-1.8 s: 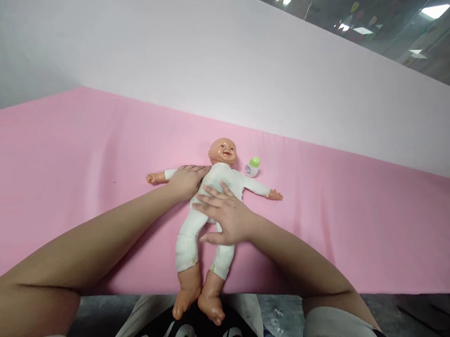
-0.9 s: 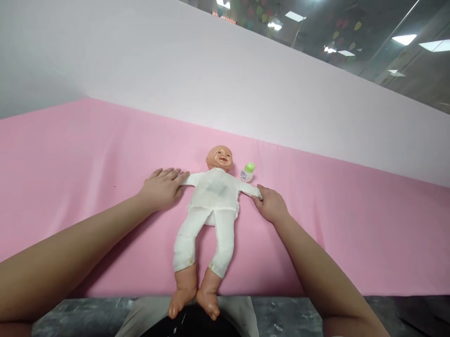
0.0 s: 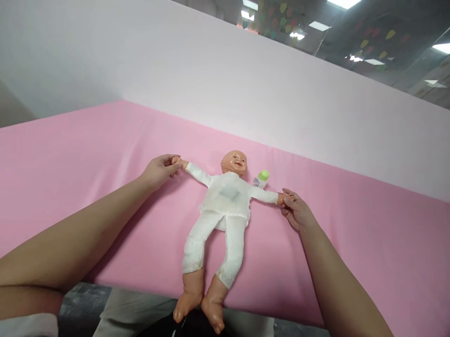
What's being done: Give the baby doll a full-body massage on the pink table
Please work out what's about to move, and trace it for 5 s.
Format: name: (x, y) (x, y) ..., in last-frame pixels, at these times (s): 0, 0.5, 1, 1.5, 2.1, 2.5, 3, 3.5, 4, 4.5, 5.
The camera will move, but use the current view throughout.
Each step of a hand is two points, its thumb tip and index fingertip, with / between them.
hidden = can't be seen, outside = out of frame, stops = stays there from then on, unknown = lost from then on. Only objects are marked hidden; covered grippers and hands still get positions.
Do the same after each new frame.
right hand: (283, 198)/(285, 190) (282, 197)/(282, 195) (283, 193)/(282, 196) (278, 198)/(282, 199) (282, 196)/(281, 193) (280, 194)/(283, 200) (280, 199)/(281, 194) (282, 192)/(280, 198) (277, 199)/(281, 200) (281, 196)/(279, 193) (279, 195)/(281, 200)

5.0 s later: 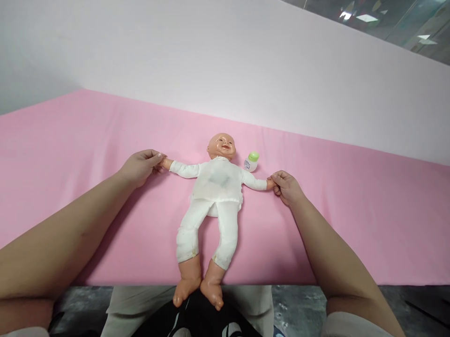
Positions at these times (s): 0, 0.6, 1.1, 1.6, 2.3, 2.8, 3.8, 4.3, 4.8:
left hand: (166, 156)/(165, 159) (169, 161)/(167, 155) (166, 157)/(169, 157) (170, 161)/(165, 153) (197, 170)/(195, 162) (204, 178)/(204, 172) (191, 166)/(189, 161) (202, 187)/(209, 179) unknown
right hand: (270, 175)/(273, 179) (272, 178)/(273, 172) (272, 170)/(275, 177) (268, 176)/(270, 173) (251, 178)/(255, 169) (245, 184)/(241, 172) (257, 176)/(269, 158) (239, 190)/(230, 179) (268, 172)/(271, 167)

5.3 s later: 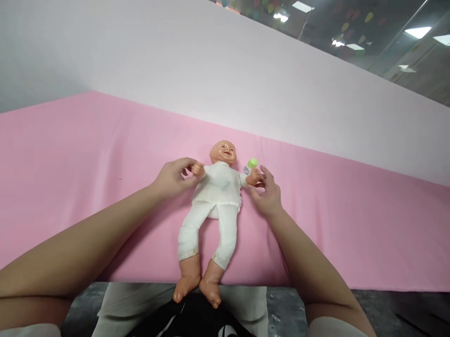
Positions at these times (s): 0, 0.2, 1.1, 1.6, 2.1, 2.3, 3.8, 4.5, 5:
left hand: (199, 177)/(199, 169) (205, 192)/(214, 186) unknown
right hand: (249, 187)/(258, 168) (236, 198)/(226, 191) (263, 177)/(275, 170) (238, 198)/(231, 193) (262, 176)/(271, 166) (264, 178)/(273, 173) (261, 182)/(271, 175) (238, 197)/(230, 192) (263, 176)/(271, 166)

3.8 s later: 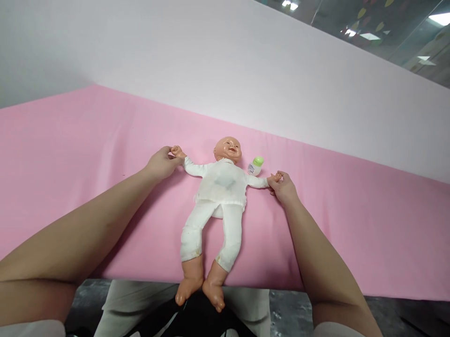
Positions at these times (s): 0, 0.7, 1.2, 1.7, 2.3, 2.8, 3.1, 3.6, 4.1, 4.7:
left hand: (184, 160)/(179, 157) (208, 187)/(215, 181) (193, 163)/(188, 150) (182, 161)/(177, 151) (208, 189)/(216, 183) (180, 156)/(171, 138) (180, 161)/(181, 158) (207, 208)/(220, 202) (213, 227)/(226, 211) (209, 193)/(216, 180)
right hand: (266, 180)/(276, 172) (243, 195)/(234, 190) (269, 174)/(278, 163) (268, 178)/(278, 171) (239, 196)/(231, 191) (271, 173)/(279, 167) (269, 176)/(279, 171) (271, 172)/(282, 169) (251, 179)/(246, 164) (243, 181)/(244, 167)

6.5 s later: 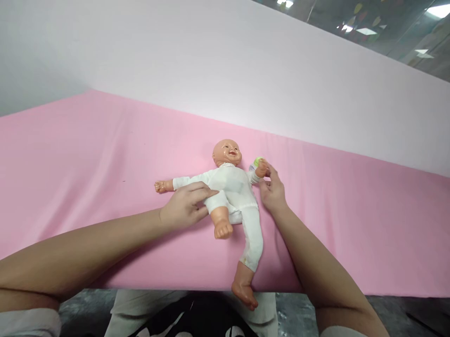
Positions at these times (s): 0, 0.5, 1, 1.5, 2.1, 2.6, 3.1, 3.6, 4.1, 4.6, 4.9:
left hand: (212, 203)/(220, 194) (217, 244)/(230, 246) (211, 195)/(221, 190) (211, 197)/(220, 191) (218, 239)/(227, 234) (210, 195)/(212, 192) unknown
right hand: (259, 178)/(263, 162) (273, 174)/(280, 172) (255, 178)/(254, 168) (247, 183)/(247, 173) (269, 175)/(282, 169) (249, 182)/(246, 168) (244, 188)/(244, 171) (270, 175)/(279, 171) (251, 183)/(253, 172) (249, 184)/(253, 169) (269, 174)/(279, 164)

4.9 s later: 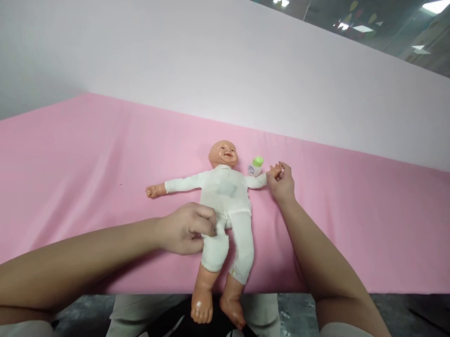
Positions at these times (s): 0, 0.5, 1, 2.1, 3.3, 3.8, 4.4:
baby doll in white outfit: (225, 202) (227, 202) (227, 200) (228, 200) (228, 205) (216, 199) (216, 198)
left hand: (214, 240)/(212, 244) (212, 208)/(207, 214) (208, 193)/(204, 196) (205, 197)/(202, 199) (204, 253)/(203, 254) (208, 184)/(198, 189) (208, 185)/(199, 166)
right hand: (267, 174)/(277, 163) (265, 172)/(275, 162) (244, 184)/(241, 174) (247, 181)/(248, 173) (258, 186)/(257, 177) (239, 212)/(225, 192) (229, 238)/(214, 232)

